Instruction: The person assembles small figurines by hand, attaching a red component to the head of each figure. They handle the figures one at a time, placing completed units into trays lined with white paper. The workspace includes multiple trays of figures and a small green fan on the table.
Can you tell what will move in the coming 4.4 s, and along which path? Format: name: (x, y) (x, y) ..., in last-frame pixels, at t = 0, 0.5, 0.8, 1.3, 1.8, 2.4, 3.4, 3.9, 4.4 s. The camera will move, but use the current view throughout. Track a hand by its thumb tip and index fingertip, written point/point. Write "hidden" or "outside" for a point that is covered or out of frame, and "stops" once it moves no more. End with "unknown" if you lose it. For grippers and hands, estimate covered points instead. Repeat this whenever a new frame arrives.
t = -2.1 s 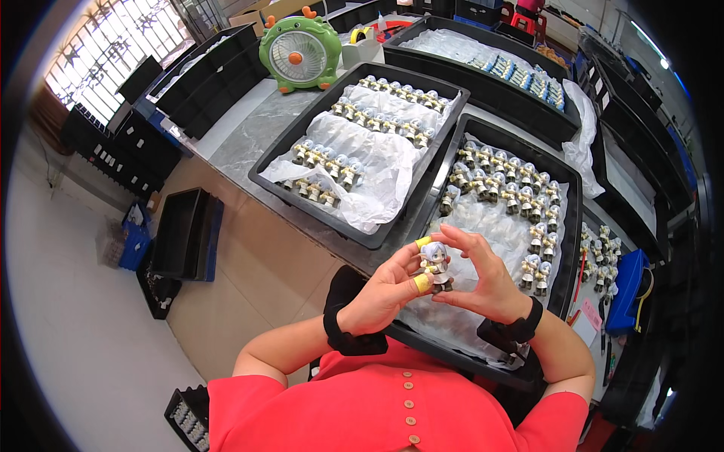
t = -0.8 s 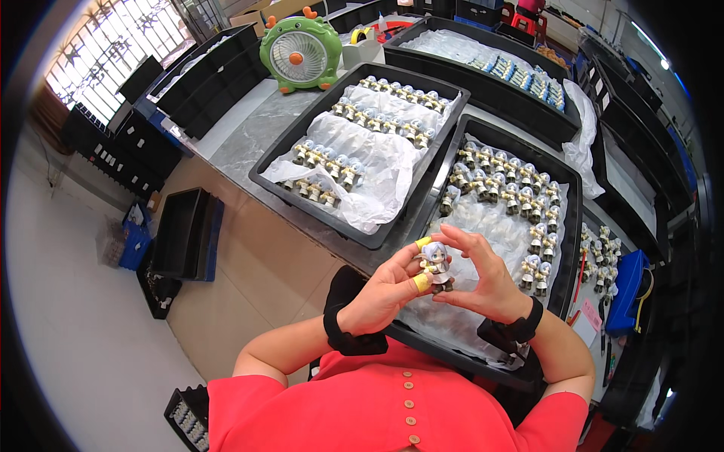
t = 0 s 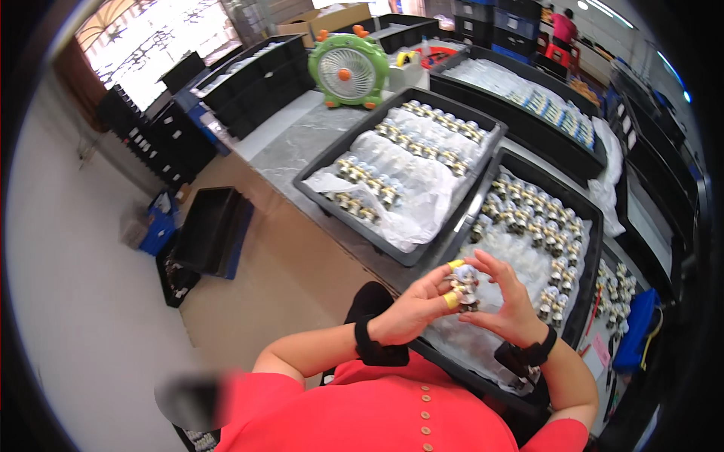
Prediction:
left hand: (459, 293)/(468, 262) (457, 291)/(467, 264) (457, 292)/(462, 260) (462, 292)/(478, 277) (468, 303)/(477, 277) (469, 304)/(467, 268) (457, 305)/(458, 271) (458, 308)/(462, 273) (467, 311)/(474, 276)
right hand: (464, 320)/(480, 251) (462, 322)/(480, 248) (463, 321)/(481, 248) (461, 314)/(481, 256) (457, 314)/(472, 255) (455, 315)/(469, 267) (608, 287)/(614, 260) (590, 344)/(593, 342) (583, 347)/(594, 337)

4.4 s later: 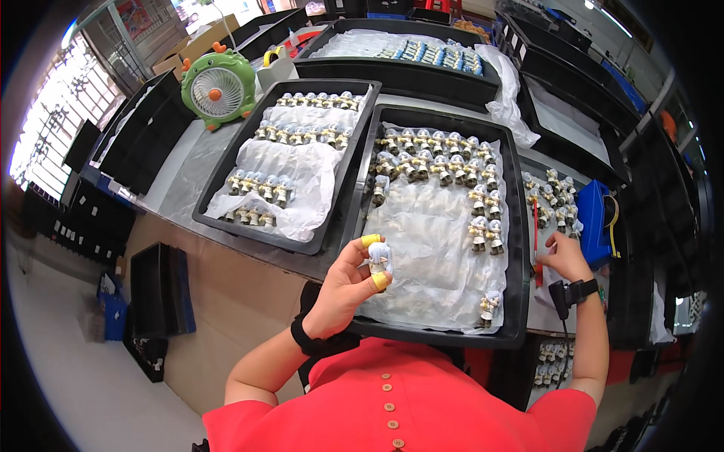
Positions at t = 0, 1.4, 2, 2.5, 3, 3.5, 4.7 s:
white-haired figurine: (380, 262) (386, 261) (391, 264) (393, 268) (394, 268) (394, 268) (389, 264)
small flat red piece: hidden hidden (410, 236) (412, 260) (411, 257) (407, 261) (412, 245)
left hand: (389, 276)/(384, 239) (385, 262)/(395, 236) (387, 263)/(400, 244) (390, 270)/(403, 246) (391, 271)/(404, 250) (391, 270)/(404, 249) (387, 265)/(397, 243)
right hand: (542, 260)/(550, 247) (414, 224)/(402, 221) (419, 246)/(398, 231) (420, 259)/(415, 252) (419, 257)/(415, 250) (414, 259)/(413, 253) (420, 247)/(419, 239)

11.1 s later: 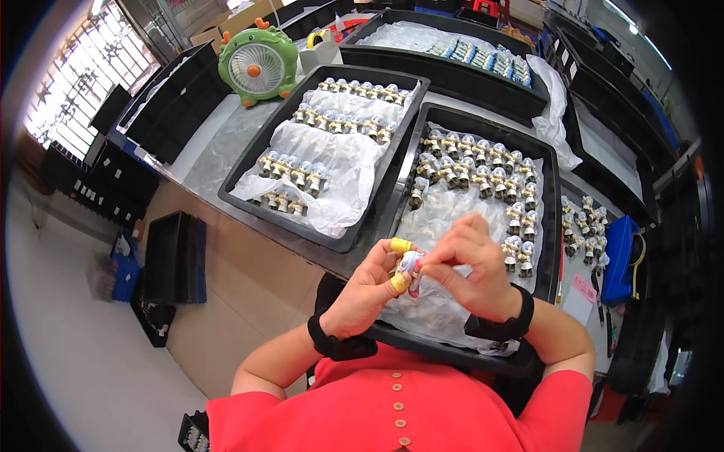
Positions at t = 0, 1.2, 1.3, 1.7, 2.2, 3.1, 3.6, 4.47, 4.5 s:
white-haired figurine: (409, 269) (402, 270) (405, 270) (405, 269) (400, 260) (400, 263) (409, 255) (333, 178) (333, 164)
small flat red piece: (419, 266) (562, 203) (581, 218) hidden hidden hidden hidden hidden hidden
left hand: (410, 276)/(413, 247) (406, 286)/(405, 250) (410, 285)/(409, 249) (409, 283)/(405, 235) (404, 270)/(393, 228) (405, 273)/(412, 238) (381, 238)/(418, 235) (337, 165)/(352, 157) (335, 142)/(346, 136)
right hand: (429, 264)/(432, 262) (572, 209)/(570, 202) (588, 223)/(586, 218) (576, 230)/(578, 220) (402, 297)/(394, 238) (397, 292)/(395, 228) (401, 300)/(398, 229) (411, 295)/(401, 223) (412, 293)/(402, 222)

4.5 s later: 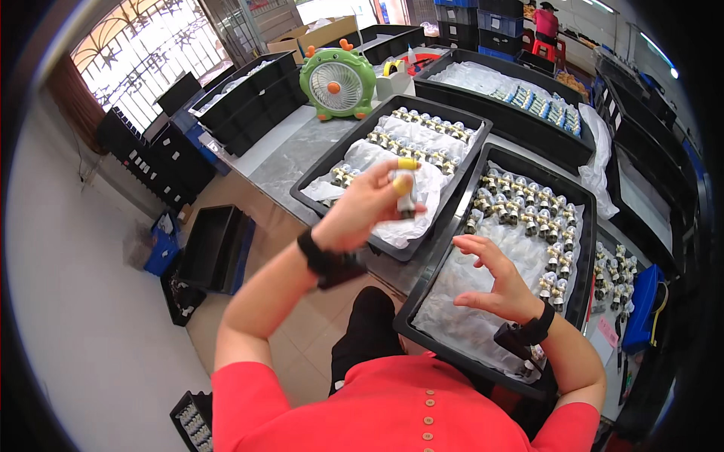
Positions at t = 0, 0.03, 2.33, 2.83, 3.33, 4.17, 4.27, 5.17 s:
left hand: (414, 183)/(423, 179) (414, 163)/(420, 160) (462, 298)/(475, 278) (460, 287)/(473, 273) (458, 292)/(473, 278) (454, 289)/(469, 276) (453, 290)/(469, 275) (459, 306)/(475, 290)

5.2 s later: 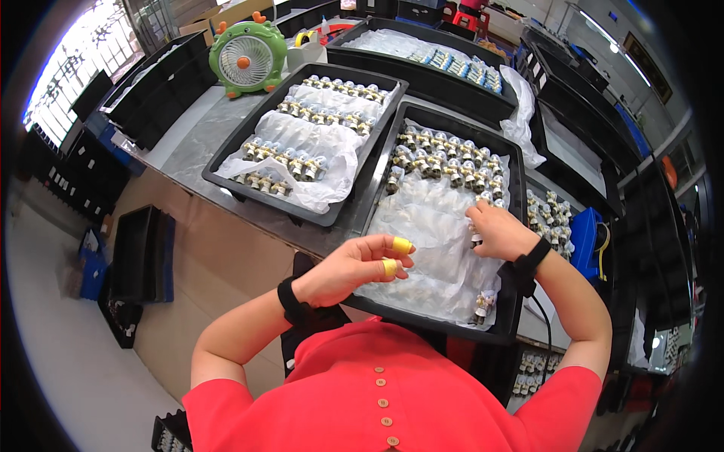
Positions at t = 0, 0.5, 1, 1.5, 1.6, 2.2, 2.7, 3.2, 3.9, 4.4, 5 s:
white-haired figurine: (476, 231) (403, 219) (399, 221) (396, 224) (394, 227) (405, 233) (399, 228) (398, 231) (395, 228) (394, 227) (400, 227)
left hand: (396, 265)/(410, 247) (403, 245)/(392, 196) (391, 230)/(390, 198) (395, 237)/(390, 202) (395, 239)/(389, 205) (386, 225)/(401, 219) (380, 217)/(407, 221) (381, 218)/(404, 215) (386, 225)/(403, 213) stops
right hand: (477, 248)/(469, 215) (406, 248)/(411, 178) (401, 253)/(410, 177) (400, 254)/(408, 180) (400, 255)/(406, 183) (402, 260)/(416, 186) (393, 261)/(407, 176) (394, 263)/(397, 187) (398, 263)/(401, 185) (399, 259)/(406, 179) (402, 256)/(398, 201)

